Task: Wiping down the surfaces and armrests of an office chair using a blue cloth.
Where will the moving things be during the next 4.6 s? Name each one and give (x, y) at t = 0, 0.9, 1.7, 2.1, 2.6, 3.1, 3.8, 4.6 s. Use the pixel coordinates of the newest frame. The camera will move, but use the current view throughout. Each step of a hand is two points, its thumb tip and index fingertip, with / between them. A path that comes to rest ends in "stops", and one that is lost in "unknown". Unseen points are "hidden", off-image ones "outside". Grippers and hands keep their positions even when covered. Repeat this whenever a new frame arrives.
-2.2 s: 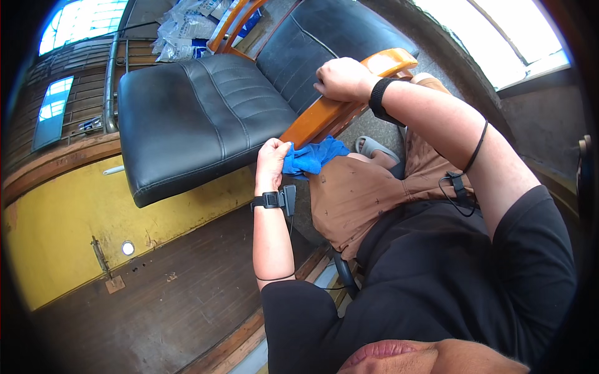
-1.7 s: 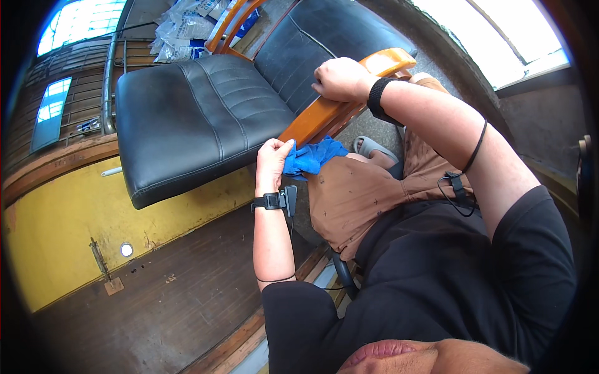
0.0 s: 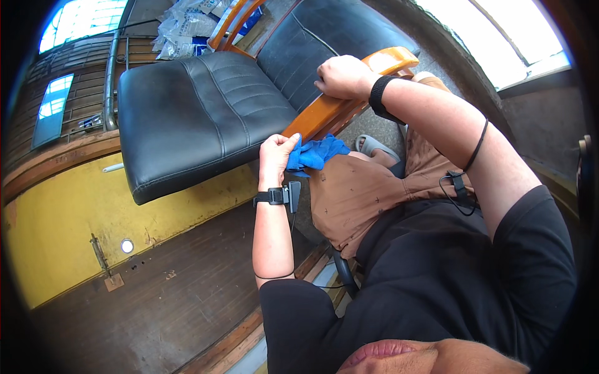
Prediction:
left hand: (297, 134)/(291, 144) (297, 136)/(291, 144) (303, 137)/(294, 144) (289, 132)/(283, 136) (292, 133)/(287, 137) (293, 132)/(289, 136) (287, 128)/(283, 133) (293, 134)/(289, 139)

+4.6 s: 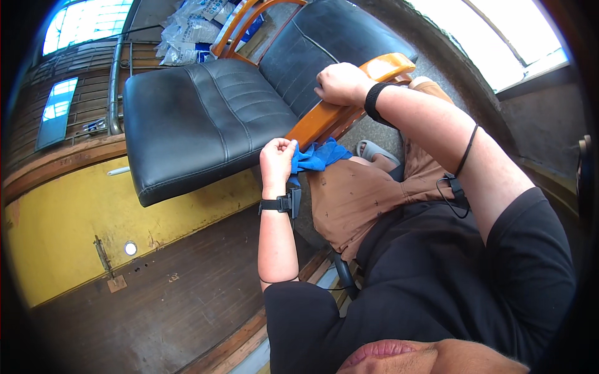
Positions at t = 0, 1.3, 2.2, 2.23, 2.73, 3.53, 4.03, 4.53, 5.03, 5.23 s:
left hand: (294, 141)/(290, 146) (297, 140)/(294, 139) (277, 138)/(276, 139) (275, 138)/(275, 139) (291, 131)/(287, 133) (292, 132)/(287, 135) (291, 133)/(288, 135) (279, 134)/(274, 137) (290, 130)/(286, 132) (294, 131)/(289, 133)

